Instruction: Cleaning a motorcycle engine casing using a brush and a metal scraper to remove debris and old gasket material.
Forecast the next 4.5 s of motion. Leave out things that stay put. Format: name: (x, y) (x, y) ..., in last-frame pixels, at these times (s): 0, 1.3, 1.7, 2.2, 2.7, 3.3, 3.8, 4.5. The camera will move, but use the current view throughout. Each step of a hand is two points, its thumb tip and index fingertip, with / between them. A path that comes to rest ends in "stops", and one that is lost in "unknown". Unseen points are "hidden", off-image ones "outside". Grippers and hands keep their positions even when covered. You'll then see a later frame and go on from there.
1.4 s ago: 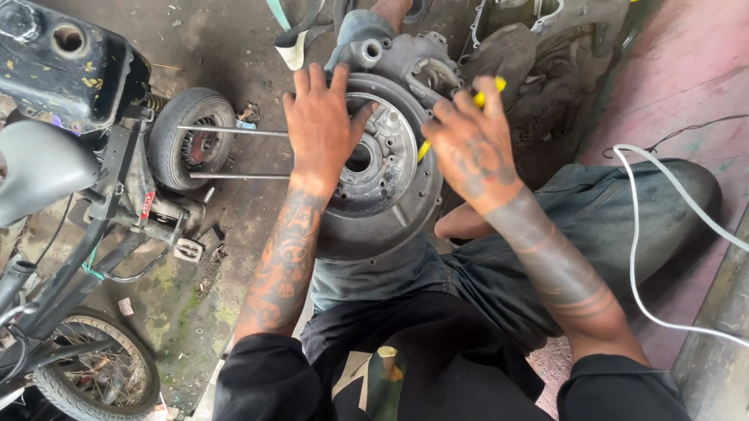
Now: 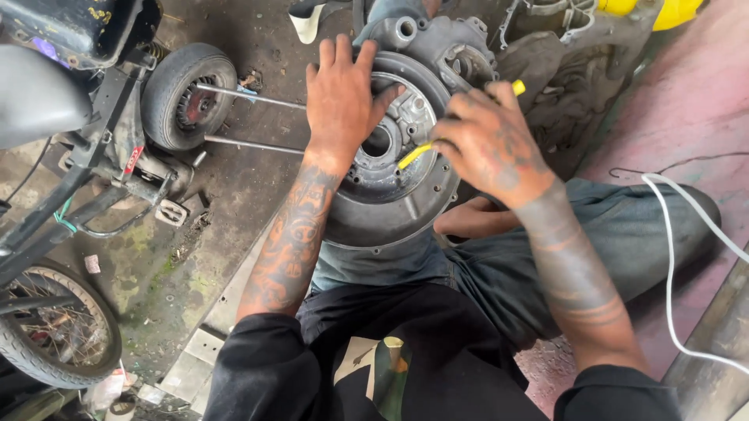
yellow-handled brush: (459, 126) (437, 127) (435, 130) (419, 132) (421, 69) (456, 122) (469, 147) (467, 74)
left hand: (394, 87)/(366, 48) (391, 93)/(375, 46) (361, 90)/(364, 46) (293, 121)/(268, 84) (294, 132)/(265, 85) (302, 141)/(266, 85) (308, 145)/(271, 88) (320, 151)/(280, 91)
right hand: (433, 148)/(431, 139) (413, 142)/(417, 144) (415, 139)/(417, 133) (402, 146)/(398, 142) (401, 91)/(395, 85) (444, 142)/(441, 124) (457, 152)/(448, 135) (441, 80)/(427, 72)

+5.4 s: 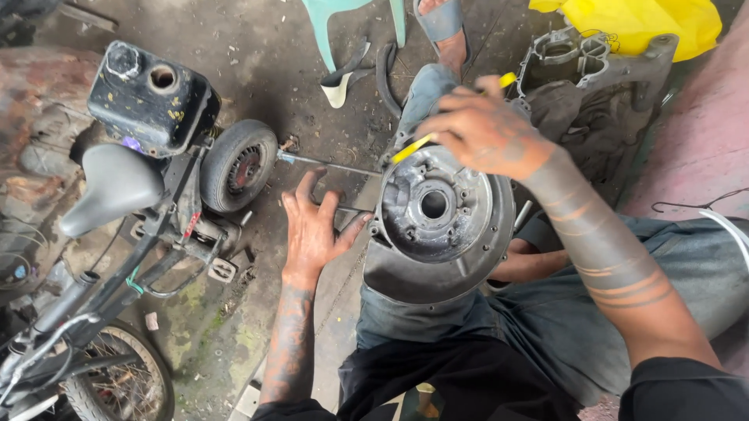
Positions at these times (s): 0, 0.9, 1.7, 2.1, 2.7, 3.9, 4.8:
grey metal engine casing with long studs: (437, 202) (437, 210) (445, 208) (448, 212) (451, 208) (455, 206) (436, 202)
yellow-handled brush: (452, 119) (457, 136) (489, 137) (462, 149) (491, 141) (472, 161) (523, 235)
left hand: (372, 218)/(341, 200) (378, 220)/(345, 211) (392, 222)/(358, 214) (396, 221)/(360, 215) (397, 218)/(363, 212) (403, 219)/(368, 213) (375, 219)/(343, 210)
right hand: (437, 139)/(428, 141) (440, 147)/(432, 151) (474, 150)/(462, 149) (448, 160)/(437, 161) (467, 149)/(456, 151) (456, 163)/(447, 160) (525, 227)/(523, 232)

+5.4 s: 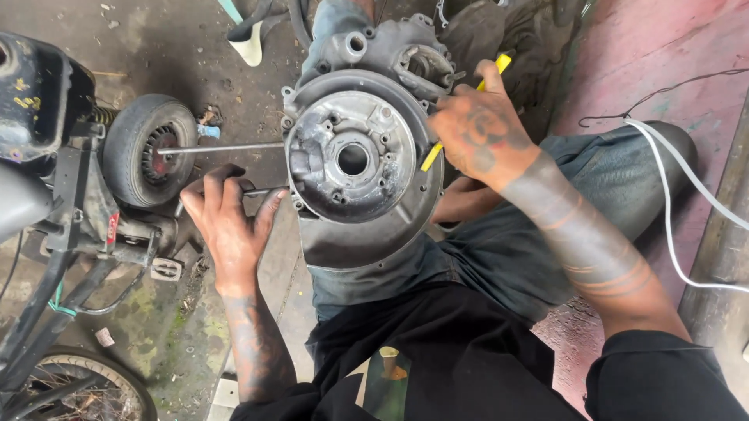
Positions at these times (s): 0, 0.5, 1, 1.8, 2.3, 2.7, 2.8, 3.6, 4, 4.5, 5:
grey metal engine casing with long studs: (356, 157) (356, 159) (352, 160) (349, 160) (350, 167) (363, 167) (361, 163) (363, 162) (370, 159) (362, 156) (359, 133)
yellow-handled brush: (465, 113) (442, 196) (418, 204) (387, 230) (347, 207) (365, 234) (361, 230) (360, 228) (383, 222) (494, 140) (425, 136)
left hand: (286, 192)/(248, 183) (289, 190)/(249, 190) (288, 191)/(251, 192) (287, 195)/(249, 195) (263, 199)/(253, 193) (285, 205)/(247, 205) (291, 205)/(271, 200) (299, 218)/(300, 198) (304, 206)/(279, 186) (339, 218)/(307, 178) (343, 192)/(289, 162)
right hand: (436, 133)/(443, 143) (416, 216)/(418, 209) (408, 222)/(408, 221) (368, 238)/(364, 235) (356, 202)/(346, 188) (355, 230)/(334, 219) (349, 226)/(325, 217) (344, 227)/(322, 217) (351, 237)/(341, 214) (462, 163)/(455, 152) (420, 127)/(419, 131)

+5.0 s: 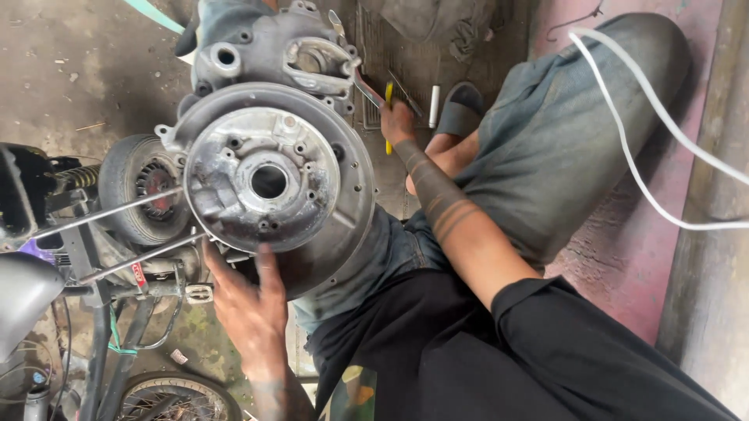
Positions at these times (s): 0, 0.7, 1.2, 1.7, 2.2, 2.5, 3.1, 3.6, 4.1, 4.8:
grey metal engine casing with long studs: (272, 179) (268, 191) (281, 180) (223, 223) (245, 224) (251, 219) (256, 216) (261, 211) (266, 215) (265, 209)
yellow-handled brush: (389, 117) (394, 152) (394, 152) hidden hidden hidden hidden hidden hidden hidden
metal scraper with white handle: (435, 99) (434, 107) (442, 54) (386, 72) (185, 354) (174, 363) (177, 359) (165, 351) (172, 385) (152, 371)
left hand: (268, 251)/(206, 237) (282, 242)/(224, 234) (267, 277)/(237, 255) (248, 322)/(193, 299) (268, 316)/(215, 290) (274, 312)/(220, 282) (279, 311)/(226, 279) (282, 308)/(229, 277) stops
right hand: (384, 105)/(386, 108) (429, 119)/(440, 114) (444, 62)/(449, 70) (452, 68)/(449, 75) (217, 339)/(228, 296) (214, 343)/(215, 309) (213, 347)/(215, 314) (203, 331)/(195, 306) (206, 354)/(196, 332) (189, 355)/(180, 335)

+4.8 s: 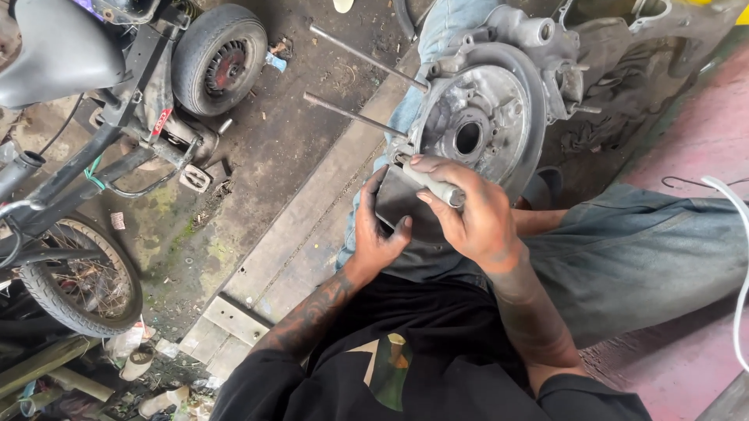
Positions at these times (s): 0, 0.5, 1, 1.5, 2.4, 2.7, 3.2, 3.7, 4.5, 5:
metal scraper with white handle: (428, 182) (440, 185) (434, 196) (438, 190) (442, 192) (439, 182) (434, 178) (471, 178) (454, 176) (457, 178)
right hand: (413, 196)/(429, 175) (436, 195)/(458, 176) (427, 203)/(441, 186) (433, 201)/(449, 183) (437, 199)/(452, 179) (434, 193)/(453, 175) (428, 186)/(443, 172) (474, 180)/(488, 168) (453, 187)/(475, 168) (460, 191)/(483, 177)

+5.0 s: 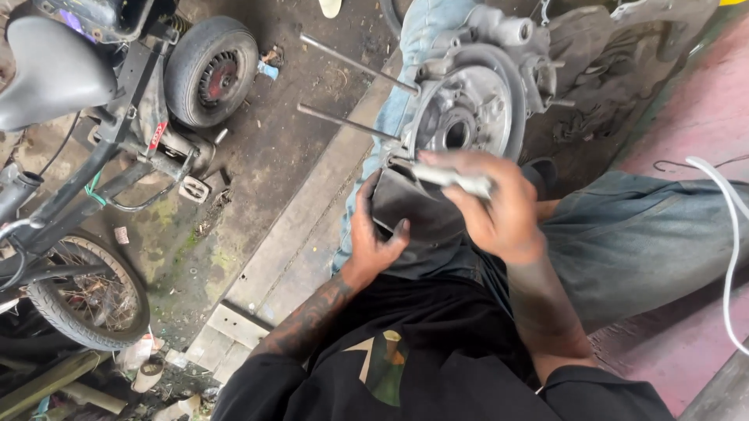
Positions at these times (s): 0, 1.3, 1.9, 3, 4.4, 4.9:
metal scraper with white handle: (438, 175) (513, 197) (562, 105) (467, 66) (454, 65) (445, 73)
left hand: (408, 225)/(376, 172) (405, 231)/(378, 177) (387, 236)/(372, 169) stops
right hand: (442, 187)/(463, 173) (543, 214)/(584, 193) (599, 111)/(645, 101) (459, 74)/(493, 54) (447, 77)/(452, 59) (447, 79)/(460, 64)

